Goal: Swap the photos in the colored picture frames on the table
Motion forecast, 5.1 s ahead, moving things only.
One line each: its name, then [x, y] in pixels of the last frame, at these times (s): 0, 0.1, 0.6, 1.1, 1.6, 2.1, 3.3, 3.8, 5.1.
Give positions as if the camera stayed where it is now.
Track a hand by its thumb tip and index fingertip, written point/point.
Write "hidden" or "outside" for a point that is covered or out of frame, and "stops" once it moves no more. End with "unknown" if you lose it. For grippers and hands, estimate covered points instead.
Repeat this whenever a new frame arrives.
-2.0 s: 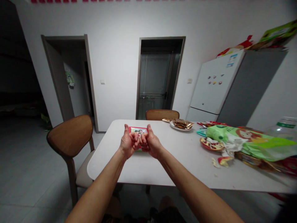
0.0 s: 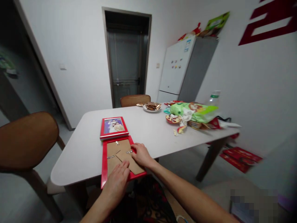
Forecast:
brown frame backing board: [121, 159] [122, 156] [129, 158] [120, 157] [113, 157] [114, 157] [113, 156] [78, 167] [60, 170]
photo of couple in red dress and dark suit: hidden hidden hidden hidden hidden hidden hidden [119, 158] [102, 157]
left hand: [126, 178]/[132, 169] [126, 177]/[131, 168] [117, 182]/[115, 164] [116, 182]/[115, 174] [115, 187]/[115, 170] [116, 186]/[116, 166] [113, 180]/[112, 165] [70, 171]/[67, 165] [97, 164]/[93, 151]
right hand: [134, 152]/[130, 148] [133, 152]/[131, 149] [131, 147]/[130, 147] [125, 164]/[122, 162] [117, 168]/[116, 168] [107, 155]/[108, 156] [119, 157]/[117, 150] [122, 150]/[121, 143] [134, 150]/[133, 141]

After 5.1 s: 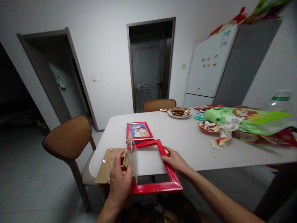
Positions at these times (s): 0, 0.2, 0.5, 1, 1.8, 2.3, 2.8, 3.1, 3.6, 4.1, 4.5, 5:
brown frame backing board: [110, 165] [110, 165] [110, 165] [110, 165] [110, 165] [110, 165] [110, 165] [110, 165] [111, 162] [146, 163] [149, 160] [150, 162]
photo of couple in red dress and dark suit: [131, 159] [127, 163] [130, 165] [128, 165] [151, 160] [151, 161] [150, 163] [150, 163] [150, 162] hidden hidden hidden
left hand: [128, 165]/[125, 152] [118, 172]/[114, 162] [120, 177]/[117, 168] [129, 184]/[136, 169] [133, 168]/[129, 159] [144, 191]/[148, 181] [144, 190]/[148, 176] [129, 191]/[133, 173] [105, 179]/[107, 168] [146, 182]/[148, 173] [147, 179]/[150, 176] [150, 188]/[148, 178]
right hand: [163, 157]/[160, 147] [164, 156]/[161, 150] [164, 156]/[163, 152] [162, 156]/[161, 153] [159, 153]/[154, 146] [158, 152]/[151, 148] [156, 153]/[157, 151] [153, 155]/[152, 145] [114, 183]/[116, 167] [163, 181]/[156, 167] [163, 175]/[156, 165] [159, 159]/[159, 160]

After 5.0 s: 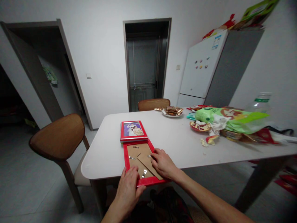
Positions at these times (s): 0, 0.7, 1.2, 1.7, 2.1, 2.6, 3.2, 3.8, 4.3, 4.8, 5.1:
red picture frame: [142, 162] [141, 162] [141, 161] [141, 163] [141, 164] [145, 166] [145, 164] [170, 144] [173, 147] stops
left hand: [142, 187]/[141, 177] [142, 186]/[141, 172] [141, 186]/[141, 170] [142, 189]/[141, 171] [142, 194]/[141, 183] [149, 199]/[147, 177] [151, 184]/[158, 171] [162, 156]/[152, 141] [163, 160]/[159, 150] [137, 149]/[134, 140] [135, 146]/[132, 136]
right hand: [152, 158]/[151, 159] [151, 169]/[145, 164] [142, 179]/[136, 173] [134, 162]/[131, 164] [136, 148]/[137, 150] [140, 147]/[140, 148] [161, 148]/[158, 146] [179, 146]/[178, 140] [182, 143]/[180, 140] unknown

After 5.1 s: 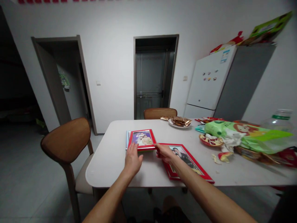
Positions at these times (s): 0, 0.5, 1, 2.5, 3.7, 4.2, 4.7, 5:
red picture frame: [142, 139] [152, 154] [145, 175] [143, 175] [142, 174] [142, 175] [144, 177] [144, 177]
brown frame backing board: hidden hidden [147, 174] [143, 174] [140, 173] [142, 174] [137, 169] [115, 168]
purple wedding photo with cream back: [142, 139] hidden hidden hidden hidden hidden hidden [144, 174]
left hand: [142, 155]/[139, 144] [146, 151]/[144, 145] [133, 172]/[128, 159] [130, 177]/[126, 163] [130, 178]/[127, 163] [129, 177]/[126, 163] [129, 167]/[129, 164] [108, 165]/[108, 166]
right hand: [155, 144]/[155, 147] [163, 172]/[160, 157] [134, 204]/[126, 192] [145, 173]/[142, 170] [146, 187]/[139, 185] [146, 181]/[143, 172] [143, 173]/[138, 163] [152, 167]/[151, 161]

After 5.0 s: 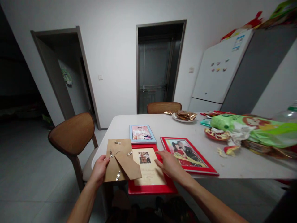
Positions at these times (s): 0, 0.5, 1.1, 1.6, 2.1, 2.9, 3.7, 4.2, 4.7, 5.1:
brown frame backing board: [119, 160] [116, 163] stops
purple wedding photo with cream back: [148, 166] [147, 165] [150, 161] [130, 158] [128, 165] [128, 154] [155, 164] [151, 164] stops
left hand: [112, 157]/[112, 159] [108, 159]/[106, 158] [141, 169]/[136, 155] [125, 164]/[122, 150] [116, 177]/[115, 166] [130, 173]/[133, 156] [145, 182]/[141, 164] [150, 197]/[145, 171] [133, 192]/[133, 170] [108, 178]/[109, 164]
right hand: [155, 159]/[154, 154] [161, 160]/[158, 150] [161, 154]/[162, 142] [164, 157]/[162, 148] [164, 160]/[163, 159] [136, 151]/[137, 139] [161, 154]/[155, 150] [156, 153]/[154, 152] [148, 157]/[148, 151] [117, 180]/[119, 167]

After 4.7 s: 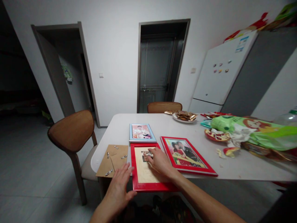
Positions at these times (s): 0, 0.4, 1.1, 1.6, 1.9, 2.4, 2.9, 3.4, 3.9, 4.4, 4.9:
brown frame backing board: [114, 161] [114, 159] [152, 165] [152, 164] [154, 163] [153, 163] [153, 163] [150, 163] [147, 162] [149, 164] [149, 164]
left hand: [132, 190]/[132, 168] [107, 175]/[109, 162] [150, 185]/[147, 169] [147, 179]/[147, 168] [148, 180]/[146, 169] [151, 193]/[146, 173] [151, 192]/[146, 175] [150, 193]/[145, 173] [150, 194]/[147, 175] [149, 193]/[146, 176] [151, 194]/[149, 177]
right hand: [148, 155]/[148, 150] [116, 178]/[119, 165] [165, 179]/[158, 167] [163, 178]/[157, 166] [161, 177]/[156, 168] [160, 161]/[160, 161] [157, 181]/[149, 178] [151, 171]/[144, 166] [140, 167]/[139, 165] [145, 151]/[143, 151] [150, 152]/[145, 147]

